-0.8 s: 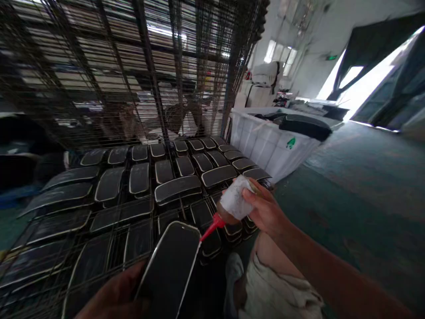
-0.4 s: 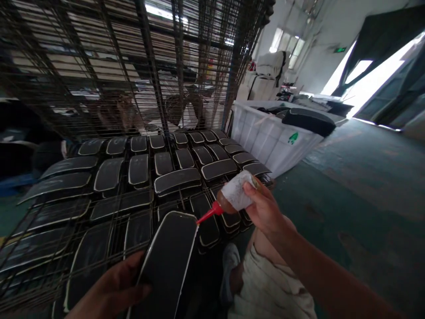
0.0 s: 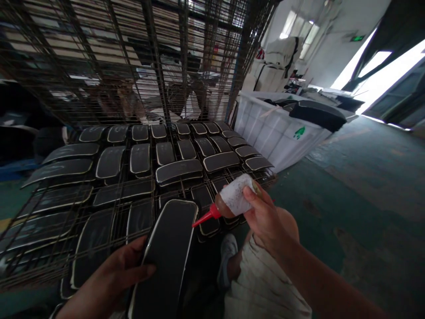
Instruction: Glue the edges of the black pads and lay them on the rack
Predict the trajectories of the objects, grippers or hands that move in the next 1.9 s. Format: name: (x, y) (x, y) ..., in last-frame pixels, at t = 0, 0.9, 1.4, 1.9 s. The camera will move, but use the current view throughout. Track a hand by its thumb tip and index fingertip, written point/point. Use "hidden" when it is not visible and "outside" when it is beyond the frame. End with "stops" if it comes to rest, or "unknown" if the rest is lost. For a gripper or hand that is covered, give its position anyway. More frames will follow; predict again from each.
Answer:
glue bottle with red nozzle: (232, 198) (221, 232) (219, 240) (222, 229)
black pad with white edging: (165, 259) (158, 265) (150, 254) (146, 246)
left hand: (163, 267)/(169, 244) (161, 255)/(162, 237) (149, 246)/(150, 229) (138, 243)/(141, 226)
right hand: (243, 186)/(239, 181) (232, 222)/(226, 204) (231, 235)/(224, 210) (232, 224)/(227, 205)

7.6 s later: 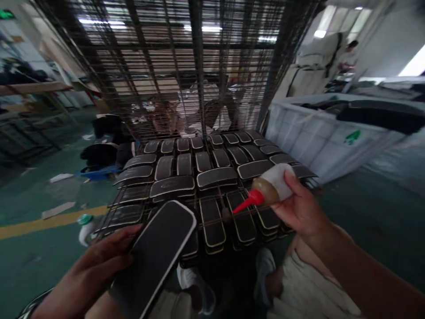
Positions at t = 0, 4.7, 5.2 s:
glue bottle with red nozzle: (271, 186) hidden (189, 236)
black pad with white edging: (154, 257) hidden (188, 210)

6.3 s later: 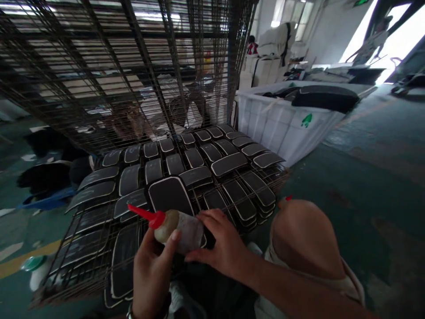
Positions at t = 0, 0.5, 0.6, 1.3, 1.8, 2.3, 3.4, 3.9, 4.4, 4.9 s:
glue bottle with red nozzle: (177, 230) (179, 223) (177, 223) (176, 217) (183, 239) (204, 218) (227, 171) (226, 166) (228, 174) (219, 184)
black pad with white edging: (173, 206) (174, 199) (172, 199) (163, 193) (164, 211) (162, 227) (196, 255) (191, 258) (189, 263) (184, 277)
left hand: (179, 224)/(171, 218) (183, 217)/(173, 214) (180, 213)/(170, 212) (179, 211)/(166, 210) (186, 248)/(168, 228) (157, 257)/(166, 234) (188, 251)/(187, 246) (183, 246)/(180, 238) (179, 249)/(182, 243) (174, 259)/(178, 251)
right hand: (178, 262)/(192, 222) (190, 238)/(190, 215) (194, 235)/(192, 211) (208, 223)/(191, 239) (199, 213)/(176, 234) (222, 206)/(206, 212) (241, 156)/(230, 163) (239, 151)/(228, 157) (230, 164)/(229, 162) (220, 175)/(218, 169)

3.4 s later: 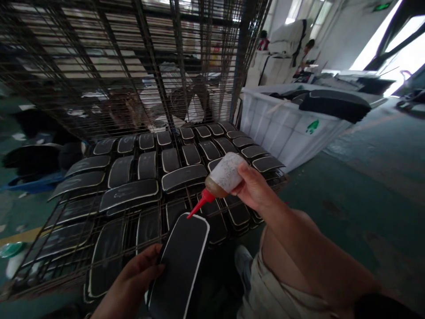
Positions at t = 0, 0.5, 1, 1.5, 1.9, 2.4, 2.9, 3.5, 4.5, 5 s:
glue bottle with red nozzle: (223, 177) (222, 172) (223, 180) (212, 190) (211, 194) (211, 194) (214, 187) (212, 182) (194, 210) (193, 214)
black pad with white edging: (179, 266) (173, 270) (171, 274) (164, 290) (165, 292) (159, 285) (156, 264) (159, 259) (146, 258) (139, 247)
left hand: (171, 261)/(171, 254) (165, 256)/(163, 246) (161, 258)/(167, 249) (154, 269)/(161, 258) (153, 272)/(162, 260) (149, 268)/(152, 253) (142, 258)/(142, 245) (151, 255)/(147, 243) (136, 248)/(129, 238) (123, 239)/(123, 231)
right hand: (240, 162)/(228, 167) (238, 157)/(225, 161) (227, 170)/(226, 166) (214, 181)/(213, 173) (209, 184)/(212, 176) (209, 182)/(213, 181) (213, 174)/(218, 178) (213, 169)/(218, 174) (195, 202)/(200, 190) (194, 208)/(198, 191)

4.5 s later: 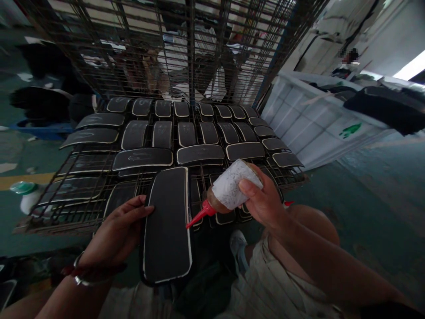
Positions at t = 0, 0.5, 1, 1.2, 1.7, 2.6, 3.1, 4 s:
glue bottle with red nozzle: (230, 189) (228, 192) (236, 172) (238, 167) (224, 180) (250, 153) (231, 203) (229, 232)
black pad with white edging: (167, 224) (159, 212) (155, 194) (153, 187) (151, 182) (132, 174) (188, 181) (195, 224)
left hand: (158, 212)/(151, 201) (143, 201)/(145, 193) unknown
right hand: (238, 179)/(234, 169) (237, 186)/(233, 169) (246, 166)/(244, 157) (247, 162)/(248, 153) (235, 181)/(235, 161) (262, 143)/(251, 143) (248, 187)/(237, 189) (235, 208)/(224, 210)

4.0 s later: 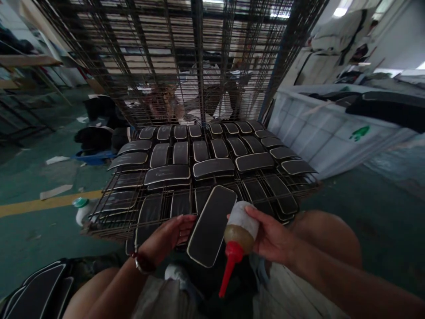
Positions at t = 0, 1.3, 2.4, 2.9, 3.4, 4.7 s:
glue bottle with red nozzle: (240, 229) (279, 185) (271, 202) (268, 221) (269, 233) (247, 204)
black pad with white edging: (212, 226) (207, 238) (210, 240) (205, 240) (200, 234) (218, 235)
left hand: (189, 216)/(195, 218) (201, 243)/(203, 226) (215, 230)/(210, 221) (207, 227)/(205, 216) (198, 220)/(199, 209) (211, 228)/(206, 218)
right hand: (244, 208)/(236, 213) (288, 174)/(280, 173) (279, 194)/(274, 189) (280, 219)/(270, 197) (284, 239)/(271, 205) (252, 204)/(253, 187)

